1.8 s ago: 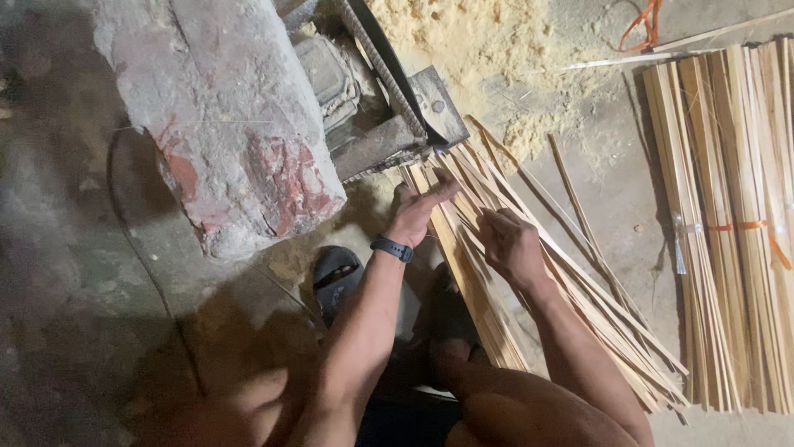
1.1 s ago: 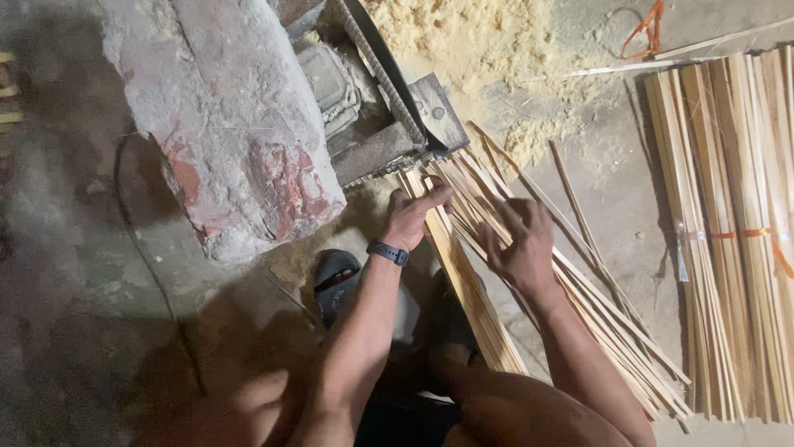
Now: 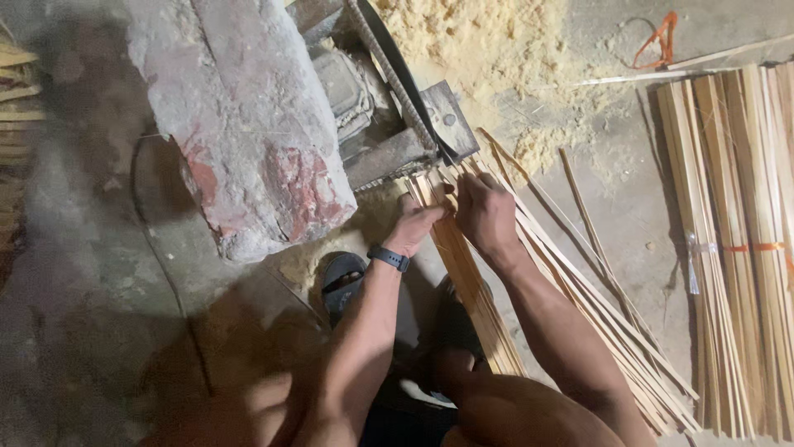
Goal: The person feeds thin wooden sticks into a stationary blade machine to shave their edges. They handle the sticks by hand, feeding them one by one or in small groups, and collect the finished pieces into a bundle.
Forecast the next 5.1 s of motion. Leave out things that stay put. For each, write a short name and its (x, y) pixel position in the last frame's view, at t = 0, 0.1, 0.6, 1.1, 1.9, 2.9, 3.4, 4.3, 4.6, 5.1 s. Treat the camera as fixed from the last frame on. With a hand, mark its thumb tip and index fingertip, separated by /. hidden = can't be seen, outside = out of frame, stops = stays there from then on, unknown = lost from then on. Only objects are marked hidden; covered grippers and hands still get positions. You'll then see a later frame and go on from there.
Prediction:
left hand: (446, 212)/(419, 197) (442, 212)/(414, 197) (445, 208)/(449, 203) (441, 207)/(396, 204) (442, 203)/(421, 194) (453, 204)/(423, 198) (441, 206)/(427, 200) (455, 208)/(456, 200) (447, 200)/(438, 198) (445, 200)/(454, 196)
right hand: (458, 193)/(466, 195) (451, 189)/(463, 188) (485, 238)/(482, 220) (447, 191)/(455, 197) (451, 188)/(459, 192) (489, 209)/(484, 203) (457, 190)/(461, 195) (493, 229)/(498, 221) (482, 223)/(479, 220) (475, 202)/(471, 193)

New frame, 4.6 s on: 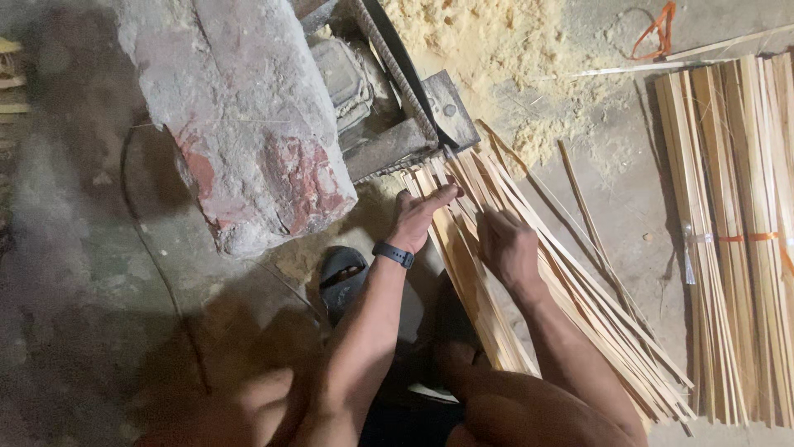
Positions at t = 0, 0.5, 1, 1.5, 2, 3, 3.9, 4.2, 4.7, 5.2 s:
left hand: (445, 193)/(436, 191) (442, 193)/(451, 189) (448, 194)/(452, 189) (452, 199)/(451, 202) (441, 196)/(432, 186) (452, 202)/(450, 199) (455, 197)/(442, 192) (450, 201)/(448, 195) (437, 199)/(424, 193) (448, 195)/(447, 190)
right hand: (481, 216)/(478, 212) (474, 194)/(470, 185) (475, 195)/(471, 178) (493, 232)/(490, 216) (470, 180)/(468, 185) (495, 230)/(497, 215) (494, 226)/(495, 205) (478, 203)/(475, 188) (455, 192)/(461, 171) (474, 221)/(474, 208)

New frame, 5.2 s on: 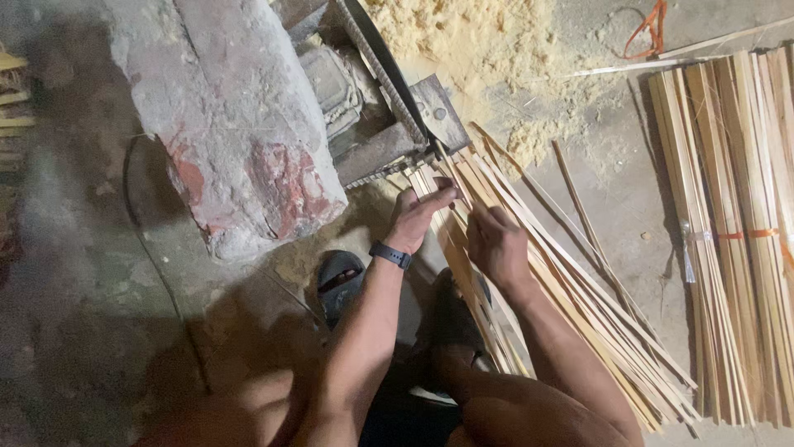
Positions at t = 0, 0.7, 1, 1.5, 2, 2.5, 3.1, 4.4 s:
left hand: (444, 197)/(444, 193) (430, 200)/(410, 192) (445, 197)/(444, 189) (438, 199)/(416, 194) (444, 202)/(447, 190) stops
right hand: (469, 223)/(469, 210) (446, 198)/(450, 171) (486, 231)/(483, 215) (455, 191)/(454, 187) (468, 191)/(461, 181) (489, 227)/(490, 212) (468, 200)/(465, 183) (469, 225)/(471, 208)

